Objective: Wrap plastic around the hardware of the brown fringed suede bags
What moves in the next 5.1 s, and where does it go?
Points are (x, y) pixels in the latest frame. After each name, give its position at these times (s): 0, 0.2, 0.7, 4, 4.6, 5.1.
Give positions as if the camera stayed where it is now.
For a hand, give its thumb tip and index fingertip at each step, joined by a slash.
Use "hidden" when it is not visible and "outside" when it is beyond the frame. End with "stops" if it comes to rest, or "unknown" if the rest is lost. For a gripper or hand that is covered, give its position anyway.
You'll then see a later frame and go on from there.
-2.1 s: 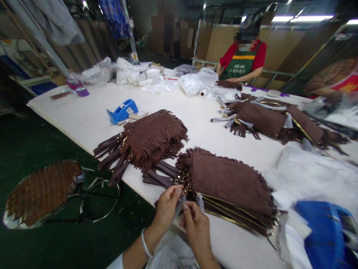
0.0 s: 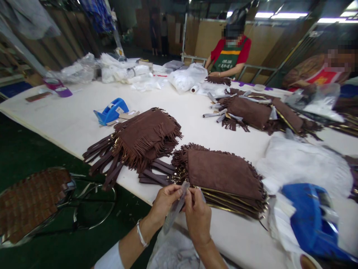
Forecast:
long clear plastic sleeve: (176, 208) (176, 207) (179, 202) (179, 212) (174, 214) (182, 202)
left hand: (184, 190)/(186, 190) (185, 190)/(185, 191) (184, 186)/(184, 185) (187, 192)/(185, 193) (184, 197)/(184, 196) (186, 201)/(184, 200)
right hand: (189, 193)/(187, 193) (188, 201)/(190, 193) (187, 198)/(183, 200) (244, 222)/(236, 212) (191, 198)/(181, 195) (191, 199)/(183, 186)

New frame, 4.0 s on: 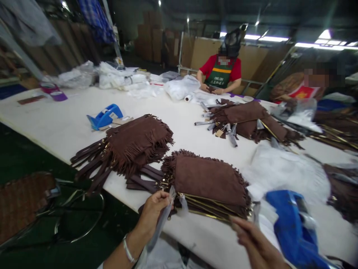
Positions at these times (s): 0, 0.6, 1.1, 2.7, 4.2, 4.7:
long clear plastic sleeve: (163, 218) (156, 220) (166, 207) (162, 217) (160, 231) (162, 230)
left hand: (172, 198)/(170, 199) (168, 202)/(168, 201) (169, 206)/(168, 206) (165, 203)/(167, 205) (168, 207)/(169, 207) (168, 206)/(168, 206)
right hand: (224, 228)/(218, 217) (174, 203)/(165, 201) (175, 204)/(168, 191) (168, 206)/(166, 209) (170, 209)/(167, 208) (170, 209)/(168, 206)

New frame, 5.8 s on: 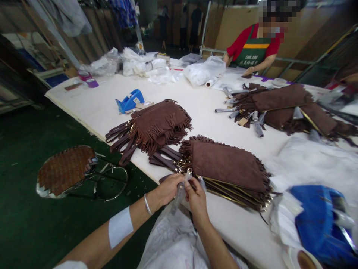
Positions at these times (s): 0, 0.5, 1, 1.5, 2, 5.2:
brown fringed suede bag: (225, 164) (225, 163) (225, 163) (231, 159) (294, 93) hidden
brown fringed suede bag: hidden hidden hidden hidden (228, 161) (226, 169)
left hand: (188, 180)/(188, 183) (183, 175)/(188, 178) (193, 176)/(194, 185) unknown
right hand: (187, 182)/(185, 177) (189, 191)/(190, 181) (237, 178)/(230, 182) (289, 160)/(281, 162) outside (211, 184)/(208, 174)

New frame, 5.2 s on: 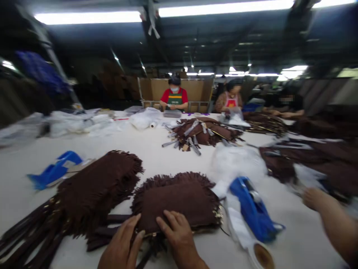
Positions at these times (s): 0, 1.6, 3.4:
left hand: (142, 238)/(143, 220) (168, 247)/(173, 222) (239, 237)/(242, 224)
right hand: (166, 232)/(159, 221) (250, 237)/(241, 231) (243, 219)/(243, 225)

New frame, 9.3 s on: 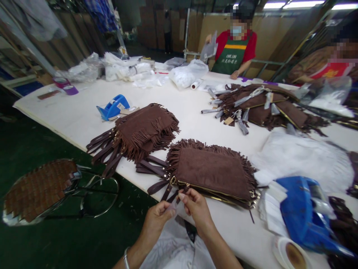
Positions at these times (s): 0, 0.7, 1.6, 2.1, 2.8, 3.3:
small clear plastic sleeve: (175, 208) (179, 197) (185, 196) (186, 196) (187, 194) (186, 198)
left hand: (176, 211)/(174, 213) (180, 197)/(181, 201) (184, 188)/(187, 189) (184, 188)/(187, 186) (188, 186)/(187, 186) (188, 184)/(187, 186)
right hand: (181, 193)/(181, 196) (192, 185)/(191, 193) (191, 195)/(190, 192) (193, 190)/(190, 194) (192, 191)/(190, 191) (192, 192)/(188, 189)

